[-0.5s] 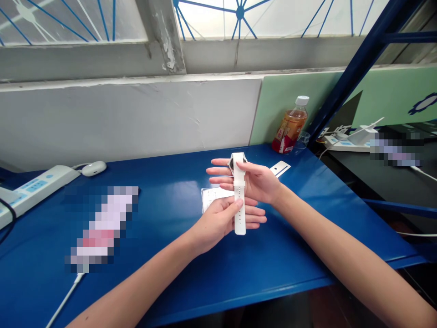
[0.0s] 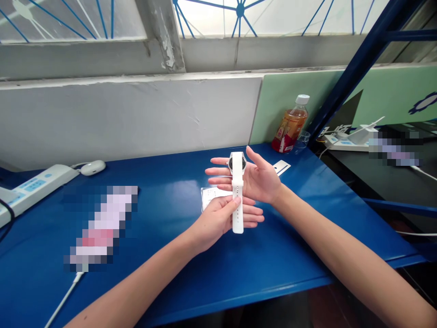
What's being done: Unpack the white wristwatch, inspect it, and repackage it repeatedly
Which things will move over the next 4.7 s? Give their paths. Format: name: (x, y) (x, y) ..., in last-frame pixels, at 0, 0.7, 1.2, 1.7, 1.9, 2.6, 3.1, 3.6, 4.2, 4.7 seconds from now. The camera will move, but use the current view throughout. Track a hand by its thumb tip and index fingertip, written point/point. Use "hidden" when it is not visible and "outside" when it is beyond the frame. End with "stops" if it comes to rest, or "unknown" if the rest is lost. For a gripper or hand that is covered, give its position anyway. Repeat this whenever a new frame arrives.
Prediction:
white wristwatch: (237, 169) (245, 162) (238, 175) (236, 188) (238, 180) (234, 181) (235, 182) (234, 175) (243, 177) (254, 180)
clear plastic pouch with white label: (212, 196) (212, 196) (212, 196) (212, 196) (212, 196) (212, 196) (212, 196) (212, 196) (212, 196) (227, 197)
left hand: (247, 195)/(258, 205) (220, 175)/(248, 188) (246, 193)/(246, 195) (247, 195)/(254, 218) (247, 194)/(253, 206) (243, 193)/(249, 206) (246, 197)/(251, 207) (236, 187)/(243, 199) (216, 174)/(228, 200) (232, 209)/(228, 180)
right hand: (244, 148)/(213, 162) (251, 142)/(242, 151) (232, 167)/(221, 174) (227, 169)/(206, 172) (229, 162)/(213, 159) (243, 146)/(212, 157) (247, 146)/(214, 160) (243, 157)/(216, 157) (244, 177)/(239, 174) (249, 176)/(247, 179)

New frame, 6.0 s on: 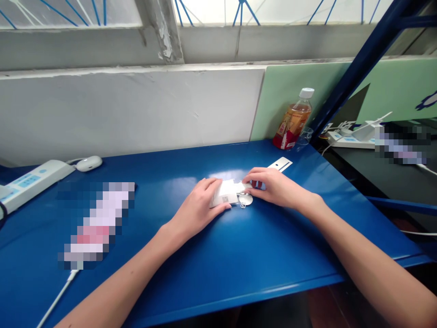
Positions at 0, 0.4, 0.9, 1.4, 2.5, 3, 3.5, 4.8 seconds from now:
white wristwatch: (242, 187) (242, 188) (239, 187) (240, 188) (235, 189) (235, 189) (234, 189) hidden
right hand: (245, 190)/(241, 188) (248, 188)/(244, 186) (248, 191)/(233, 181) (253, 183)/(242, 179) (257, 179)/(245, 175) (249, 182)/(236, 181) (248, 194)/(234, 196) (241, 202)/(233, 198)

